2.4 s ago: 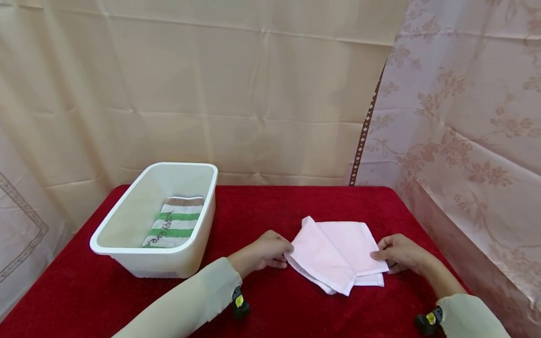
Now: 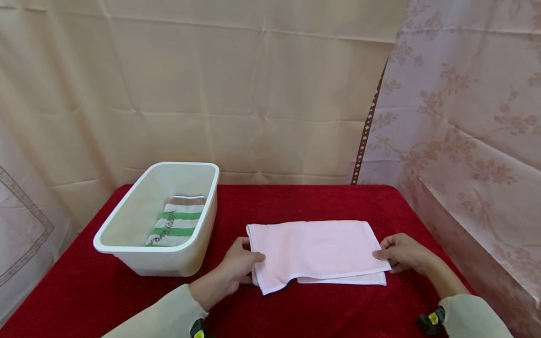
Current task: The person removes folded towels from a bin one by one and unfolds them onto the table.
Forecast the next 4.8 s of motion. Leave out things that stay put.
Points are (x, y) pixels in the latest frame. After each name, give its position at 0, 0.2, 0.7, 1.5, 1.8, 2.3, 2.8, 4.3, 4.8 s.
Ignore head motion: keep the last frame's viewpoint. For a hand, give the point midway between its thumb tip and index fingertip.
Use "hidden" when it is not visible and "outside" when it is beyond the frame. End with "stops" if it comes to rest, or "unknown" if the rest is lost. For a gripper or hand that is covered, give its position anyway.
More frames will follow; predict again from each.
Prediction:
left hand: (261, 248) (260, 248) (250, 244) (247, 251) (251, 249) (264, 280) (260, 277) (255, 234) (257, 212)
right hand: (377, 254) (377, 255) (377, 255) (376, 255) (377, 252) (370, 262) (380, 272) (373, 238) (369, 223)

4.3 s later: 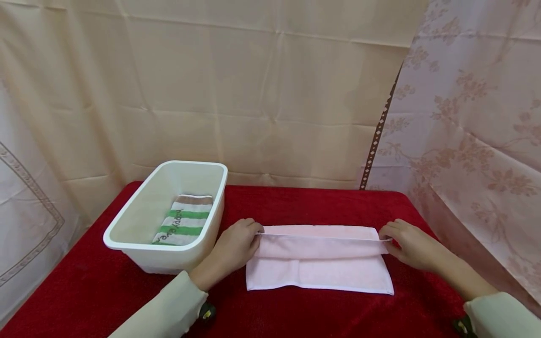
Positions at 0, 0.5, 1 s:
pink towel: (320, 255) (319, 252) (318, 245)
left hand: (262, 236) (265, 214) (265, 197)
right hand: (382, 245) (378, 229) (370, 214)

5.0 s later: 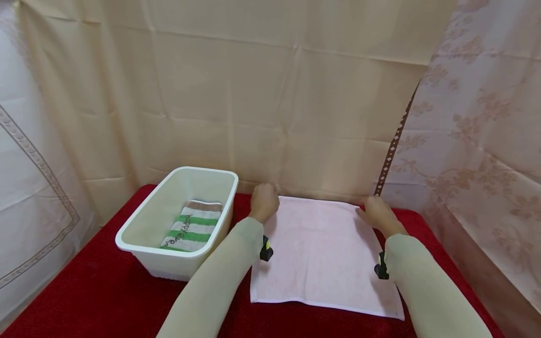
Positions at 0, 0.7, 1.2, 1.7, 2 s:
left hand: (276, 195) (283, 181) (281, 184) (254, 189) (231, 191)
right hand: (357, 207) (348, 193) (332, 191) (311, 193) (299, 195)

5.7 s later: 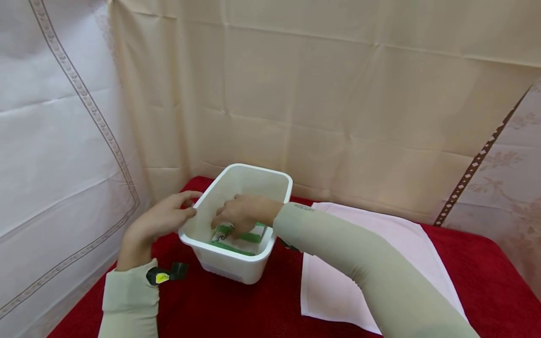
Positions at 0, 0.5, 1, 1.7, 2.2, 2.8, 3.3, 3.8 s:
green and white striped towel: (240, 236) (240, 236) (241, 233) (244, 233) (244, 230) (241, 227) (244, 216) (253, 201)
right hand: (223, 235) (230, 244) (233, 240) (243, 235) (241, 233) (235, 216) (240, 202) (255, 180)

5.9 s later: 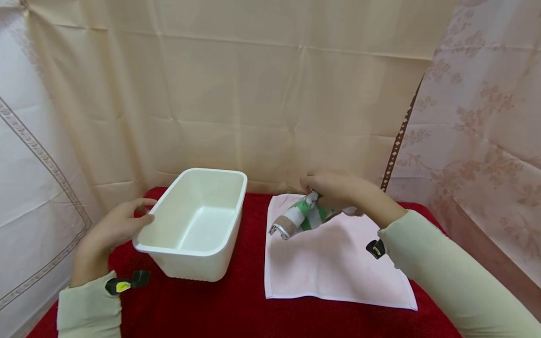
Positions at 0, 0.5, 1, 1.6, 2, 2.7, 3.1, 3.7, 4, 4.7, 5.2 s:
green and white striped towel: (309, 215) (317, 254) (301, 256) (297, 258) (298, 257) (298, 255) (299, 256) (299, 254) (300, 253) (310, 246) (311, 249)
left hand: (156, 212) (157, 211) (157, 211) (157, 211) (157, 206) (245, 201) (292, 219) (284, 240) (276, 245) (282, 219) (294, 203)
right hand: (316, 199) (317, 238) (301, 239) (292, 241) (295, 240) (313, 238) (313, 239) (316, 237) (322, 235) (336, 239) (333, 253)

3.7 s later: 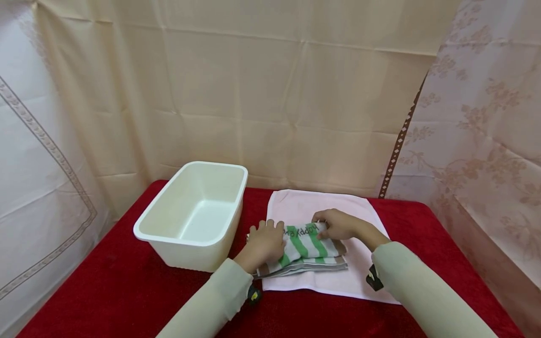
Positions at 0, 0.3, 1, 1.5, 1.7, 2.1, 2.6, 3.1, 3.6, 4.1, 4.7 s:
green and white striped towel: (298, 249) (299, 248) (308, 241) (309, 244) (311, 245) (313, 244) (310, 241) (310, 240) (310, 240) (310, 238) (292, 240)
left hand: (283, 234) (275, 240) (281, 214) (293, 199) (300, 207) (297, 211) (294, 221) (291, 230) (296, 231) (294, 227) (278, 223)
right hand: (315, 232) (321, 230) (335, 235) (331, 248) (337, 253) (332, 244) (317, 226) (314, 229) (315, 228) (316, 226) (306, 232)

